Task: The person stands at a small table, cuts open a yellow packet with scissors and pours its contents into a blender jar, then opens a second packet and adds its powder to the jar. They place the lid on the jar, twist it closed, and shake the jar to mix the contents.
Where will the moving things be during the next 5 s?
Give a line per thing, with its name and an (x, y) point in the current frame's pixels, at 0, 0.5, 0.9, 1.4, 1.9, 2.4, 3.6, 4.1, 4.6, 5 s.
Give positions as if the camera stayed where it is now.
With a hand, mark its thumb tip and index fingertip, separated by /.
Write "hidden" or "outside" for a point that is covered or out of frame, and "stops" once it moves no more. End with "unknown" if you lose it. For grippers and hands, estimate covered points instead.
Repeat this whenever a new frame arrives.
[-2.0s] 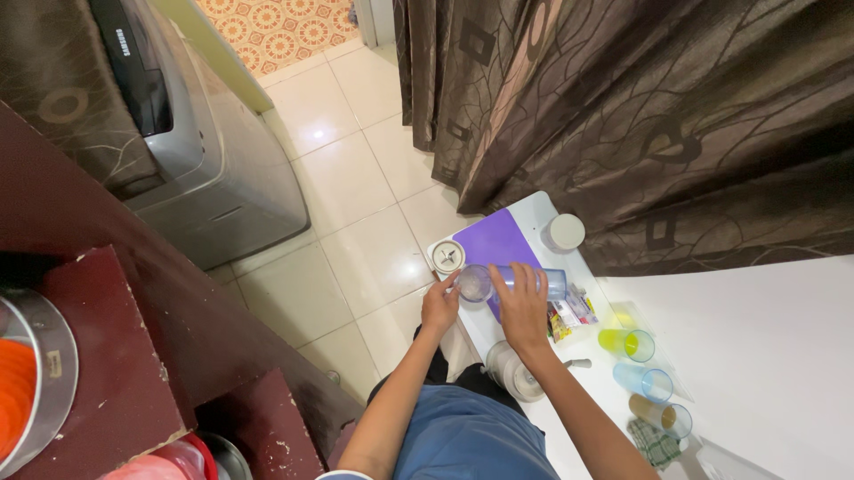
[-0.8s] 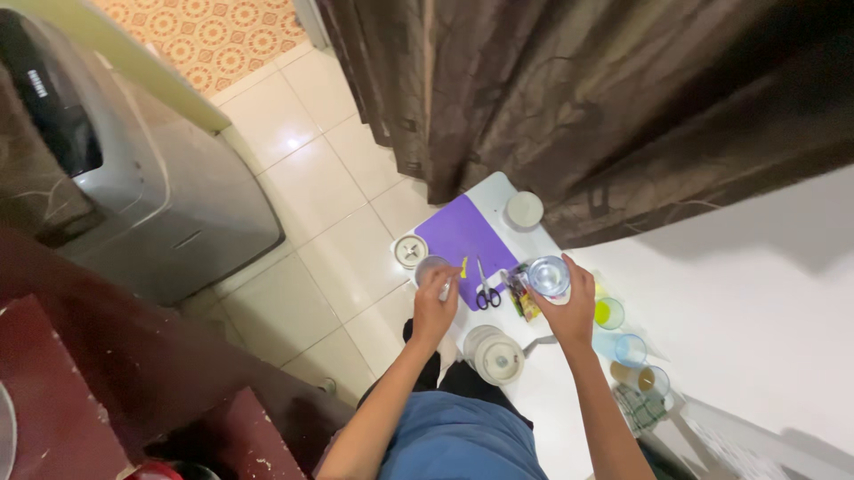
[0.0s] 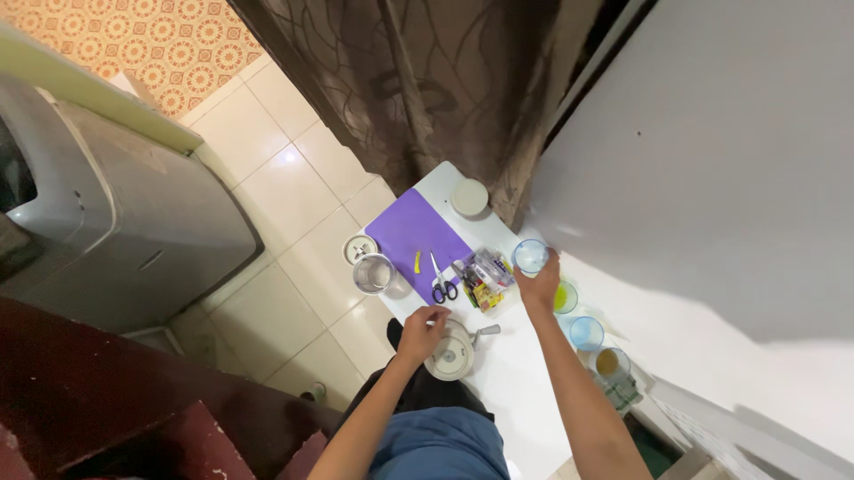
white blender lid with blades: (360, 249) (360, 249) (360, 249) (360, 249) (360, 249) (360, 249) (368, 250) (391, 267) (368, 272) (368, 273)
left hand: (445, 316)/(447, 311) (447, 326)/(448, 319) (442, 327)/(443, 321) (422, 339)/(424, 333) (366, 311)/(369, 308) (359, 260)/(352, 257) (353, 254)/(362, 246) (372, 274)/(374, 260) (374, 284)/(375, 269) (378, 284)/(379, 273)
right hand: (515, 265)/(548, 247) (516, 267)/(545, 247) (518, 272)/(551, 248) (505, 280)/(520, 258) (431, 254)/(432, 249) (383, 241)/(383, 233) (387, 249)/(385, 235) (393, 276)/(404, 248) (377, 298)/(367, 257) (376, 299)/(362, 261)

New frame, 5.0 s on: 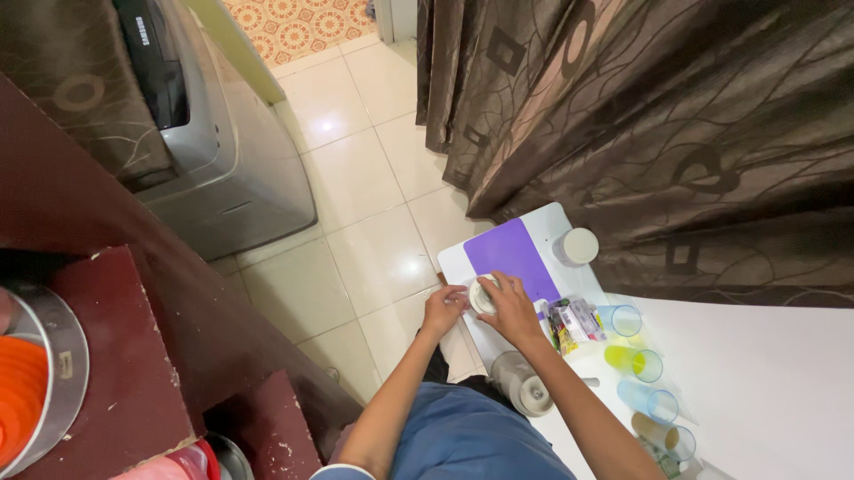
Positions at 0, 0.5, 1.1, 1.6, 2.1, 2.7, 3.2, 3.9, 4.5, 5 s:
right hand: (480, 320)/(479, 280) (472, 317)/(489, 281) (499, 323)/(487, 280) (493, 319)/(497, 284) (474, 313)/(510, 287) (505, 319)/(478, 291) (480, 309)/(502, 281) (513, 314)/(473, 297) (477, 307)/(499, 279) (484, 322)/(491, 277)

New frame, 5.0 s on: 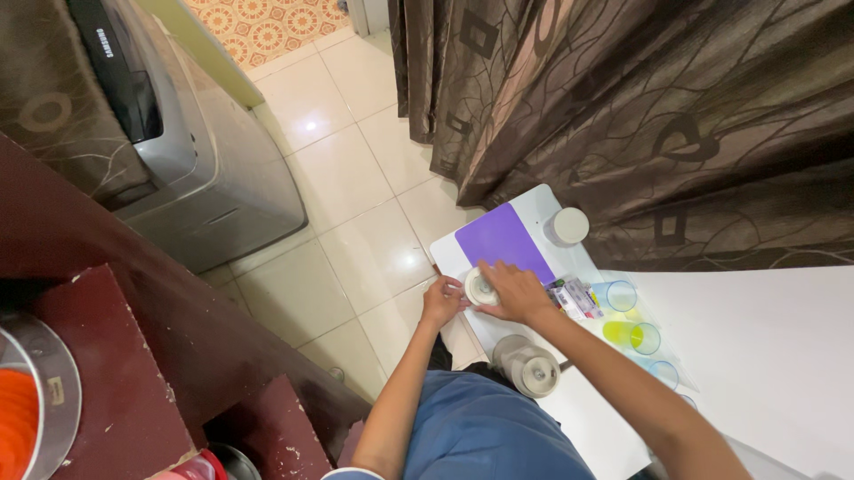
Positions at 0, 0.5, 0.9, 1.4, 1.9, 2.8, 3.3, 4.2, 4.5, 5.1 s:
right hand: (479, 309)/(483, 263) (502, 299)/(470, 284) (477, 301)/(482, 266) (473, 300)/(490, 266) (496, 308)/(471, 277) (472, 299)/(491, 267) (501, 305)/(468, 280) (471, 293)/(492, 263) (480, 306)/(491, 265) (500, 301)/(469, 281)

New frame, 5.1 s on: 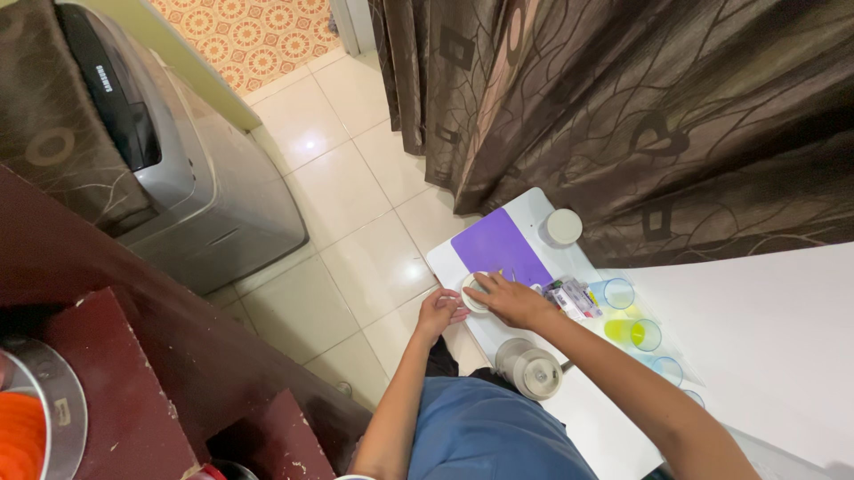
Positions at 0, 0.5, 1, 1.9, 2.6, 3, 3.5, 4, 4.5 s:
left hand: (456, 302)/(458, 295) (457, 299)/(460, 295) (457, 298)/(458, 294) (459, 297)/(462, 298) (461, 301)/(464, 302) (461, 300)/(465, 300) (461, 301)/(465, 301) (462, 304)/(464, 299) (474, 321)/(467, 270)
right hand: (496, 307)/(464, 289) (483, 311)/(469, 282) (466, 300)/(484, 274) (486, 311)/(484, 275) (471, 302)/(505, 275) (502, 310)/(470, 284) (472, 303)/(492, 268) (480, 313)/(490, 268) (485, 315)/(469, 280)

